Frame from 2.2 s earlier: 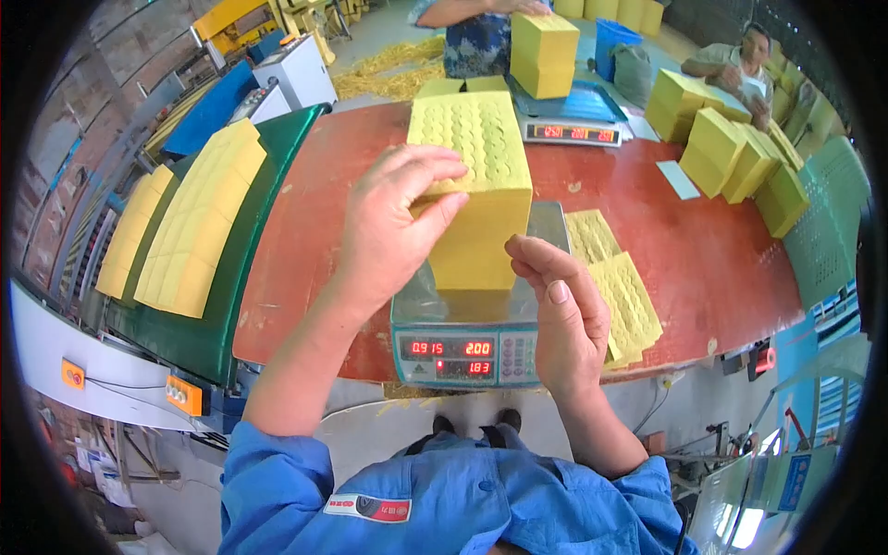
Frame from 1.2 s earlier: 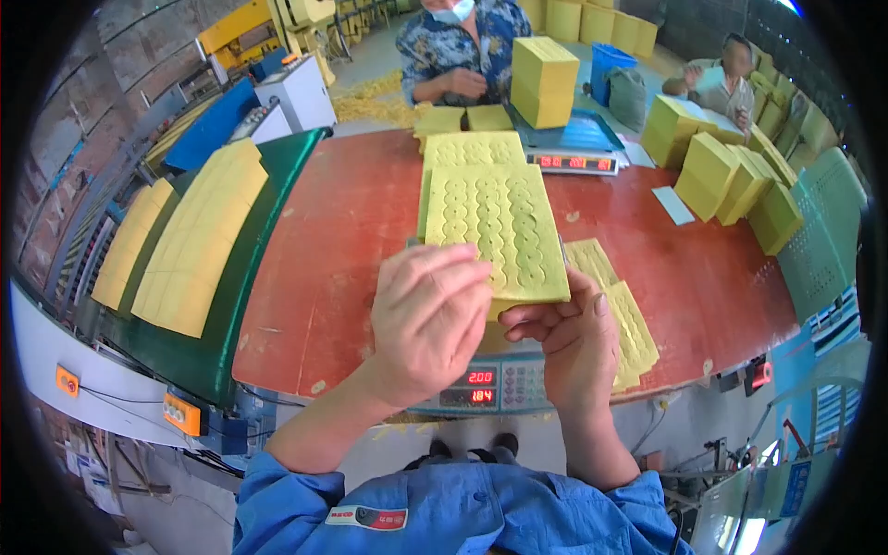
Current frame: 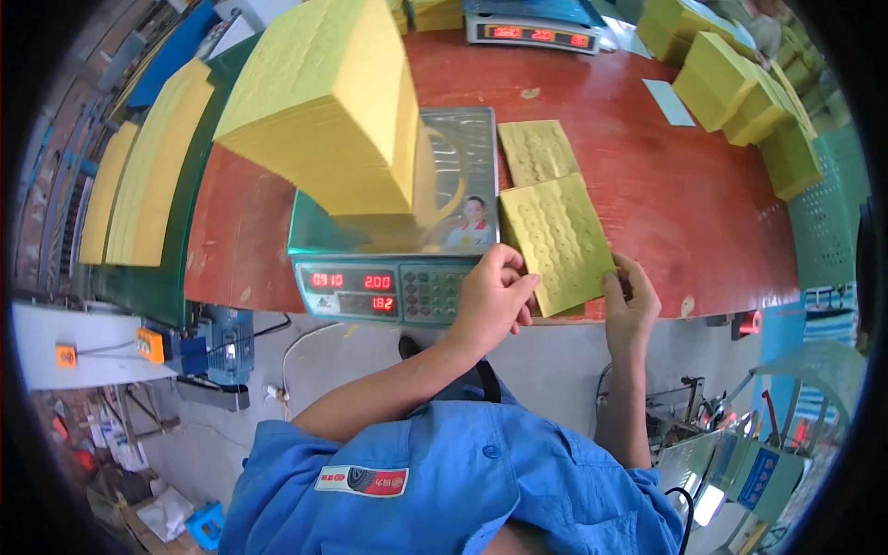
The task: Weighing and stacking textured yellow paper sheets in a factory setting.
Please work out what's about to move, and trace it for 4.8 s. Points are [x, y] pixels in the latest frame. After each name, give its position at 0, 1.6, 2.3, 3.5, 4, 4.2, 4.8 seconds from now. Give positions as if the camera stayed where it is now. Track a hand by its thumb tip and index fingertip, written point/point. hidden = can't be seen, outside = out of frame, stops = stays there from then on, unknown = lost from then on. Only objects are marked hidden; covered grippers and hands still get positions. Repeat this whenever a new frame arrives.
tall stack of yellow embossed paper: [333, 118] [339, 103] [353, 161] [666, 210] [772, 180] [777, 168] [781, 160]
left hand: [534, 276]/[523, 271] [239, 79]/[260, 58] [251, 159]/[304, 134] [679, 185]/[669, 186] [784, 168]/[764, 168] [791, 153]/[771, 151] [796, 141]/[770, 128]
right hand: [608, 277]/[612, 257] [442, 134]/[434, 119] [431, 236]/[429, 207] [697, 259]/[683, 249] [760, 255]/[767, 248] [739, 270]/[744, 261] [739, 270]/[744, 263]

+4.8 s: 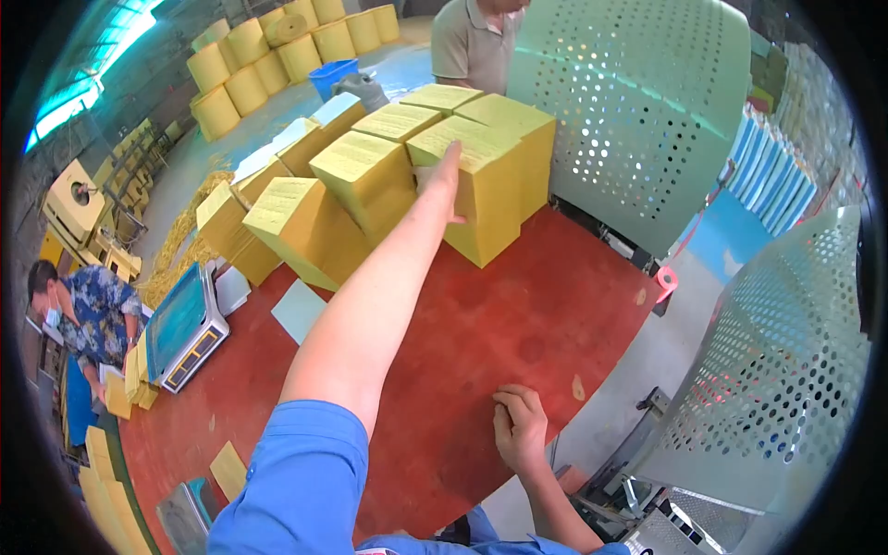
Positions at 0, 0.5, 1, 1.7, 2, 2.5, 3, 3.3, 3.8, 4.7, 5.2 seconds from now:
block of yellow embossed paper: hidden hidden hidden hidden hidden outside outside outside outside [170, 532] [170, 532]
left hand: [459, 142]/[434, 164] [349, 519]/[330, 450] unknown
right hand: [499, 408]/[497, 398] [476, 433]/[466, 423] unknown

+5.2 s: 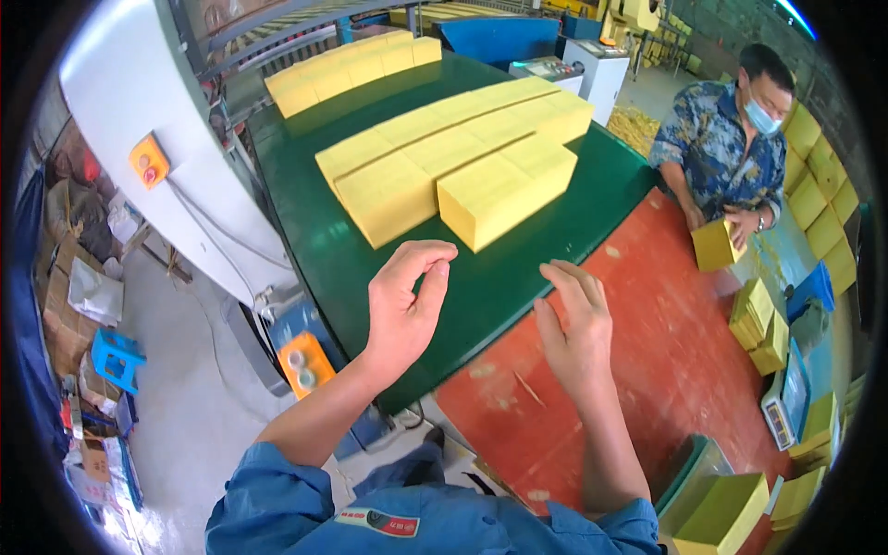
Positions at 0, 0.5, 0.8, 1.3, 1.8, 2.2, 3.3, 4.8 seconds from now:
block of yellow embossed paper: [484, 203] [476, 205] [482, 219] [524, 366] [563, 516] [570, 524] [737, 544] [761, 522]
left hand: [442, 264]/[452, 254] [472, 191]/[464, 184] [476, 209]/[467, 204] [514, 372]/[495, 349] [550, 526]/[552, 489] [556, 531]/[596, 499] unknown
right hand: [547, 304]/[551, 270] [495, 194]/[505, 177] [498, 208]/[507, 191] [547, 370]/[561, 345] [580, 532]/[605, 511] outside/[581, 547] outside/[729, 553] [748, 548]/[752, 525]

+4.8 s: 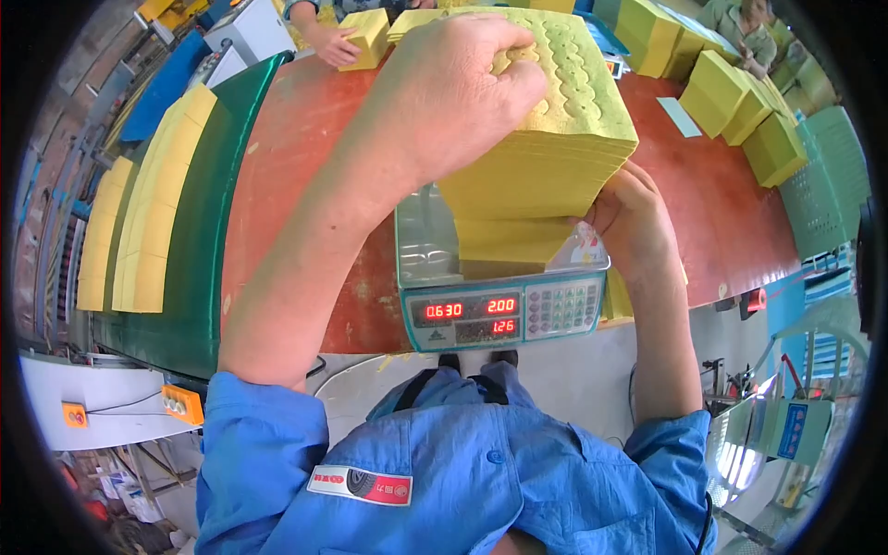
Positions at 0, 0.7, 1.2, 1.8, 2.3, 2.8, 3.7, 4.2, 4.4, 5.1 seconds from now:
block of yellow embossed paper: [534, 132] [543, 143] [556, 144] [540, 135] stops
thin bunch of yellow embossed sheets: hidden hidden hidden hidden hidden [567, 106] [565, 91] [578, 92] [596, 181] [659, 247]
left hand: [539, 70]/[530, 43] [538, 93]/[533, 64] [554, 91]/[552, 61] [391, 239]/[403, 188] [414, 263]/[437, 205] [453, 246]/[469, 197] [513, 163]/[517, 146] [507, 161]/[518, 150] [534, 267]/[547, 257] [653, 329]/[678, 292]
right hand: [599, 171]/[562, 148] [593, 183]/[569, 164] [590, 216]/[581, 186] [609, 279]/[603, 248] [607, 296]/[598, 267] [600, 285]/[590, 258] [617, 235]/[600, 200] [620, 258]/[604, 224] [660, 283]/[631, 237] [684, 280]/[684, 256]

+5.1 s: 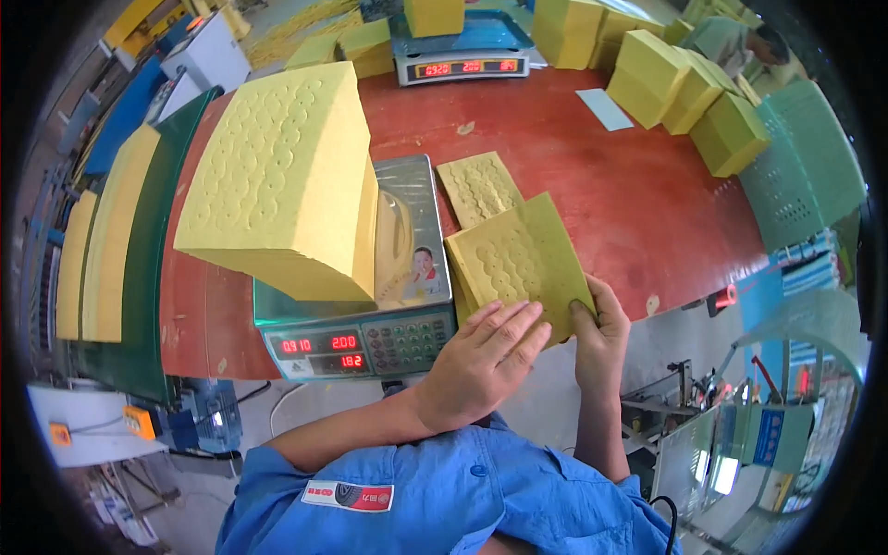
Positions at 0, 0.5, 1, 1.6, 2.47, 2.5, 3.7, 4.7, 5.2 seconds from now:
block of yellow embossed paper: [340, 257] [340, 257] [340, 257] [340, 257] [340, 257] [340, 257] [340, 257] [337, 307] [335, 314]
block of yellow embossed paper: [284, 187] [284, 187] [284, 187] [284, 187] [284, 187] [284, 187] [284, 187] [305, 212] [323, 217]
thin bunch of yellow embossed sheets: [524, 271] [512, 265] [505, 274] [521, 278] [530, 272] stops
left hand: [523, 366]/[545, 326] [508, 346]/[510, 314] [507, 348]/[509, 317] [504, 351]/[506, 312] [516, 344]/[510, 306] [521, 347]/[516, 309] [269, 361]/[249, 326] [217, 216]/[264, 173] [243, 198]/[292, 179]
right hand: [575, 304]/[575, 275] [561, 291]/[558, 257] [552, 290]/[557, 261] [557, 305]/[568, 274] [557, 306]/[565, 276] [556, 307]/[561, 279] [346, 353]/[322, 329] [392, 272]/[387, 238] [407, 226]/[408, 190]

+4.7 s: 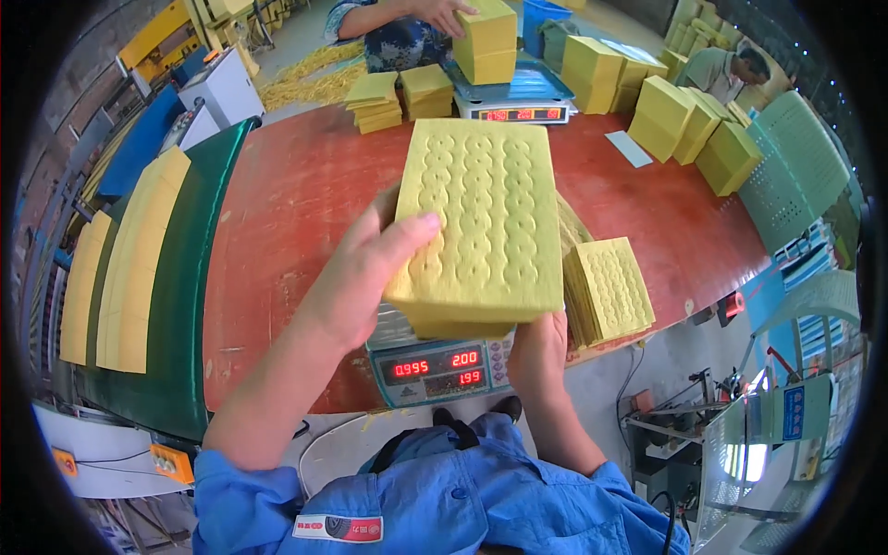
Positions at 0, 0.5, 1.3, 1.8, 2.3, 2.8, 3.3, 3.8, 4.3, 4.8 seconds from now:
block of yellow embossed paper: [465, 326] [446, 337] [448, 319] [444, 338] hidden hidden hidden hidden hidden hidden
block of yellow embossed paper: [479, 229] [465, 240] [456, 223] [450, 241] [482, 278] [669, 283] [727, 265] [699, 259] [716, 259] [734, 237]
left hand: [435, 218]/[442, 190] [392, 214]/[428, 203] [408, 181]/[439, 182] [397, 210]/[425, 212] [451, 268]/[470, 260] [732, 222]/[706, 245] [761, 237]/[730, 232] [716, 238]/[689, 233] [723, 254]/[734, 229] [716, 277]/[732, 245]
right hand: [536, 285]/[518, 260] [539, 248]/[521, 220] [516, 273]/[496, 250] [508, 353]/[503, 334] [527, 352]/[509, 342] [655, 362]/[636, 333] [718, 316]/[701, 298] [702, 286]/[686, 282] [710, 293]/[705, 286] [678, 306]/[690, 301]

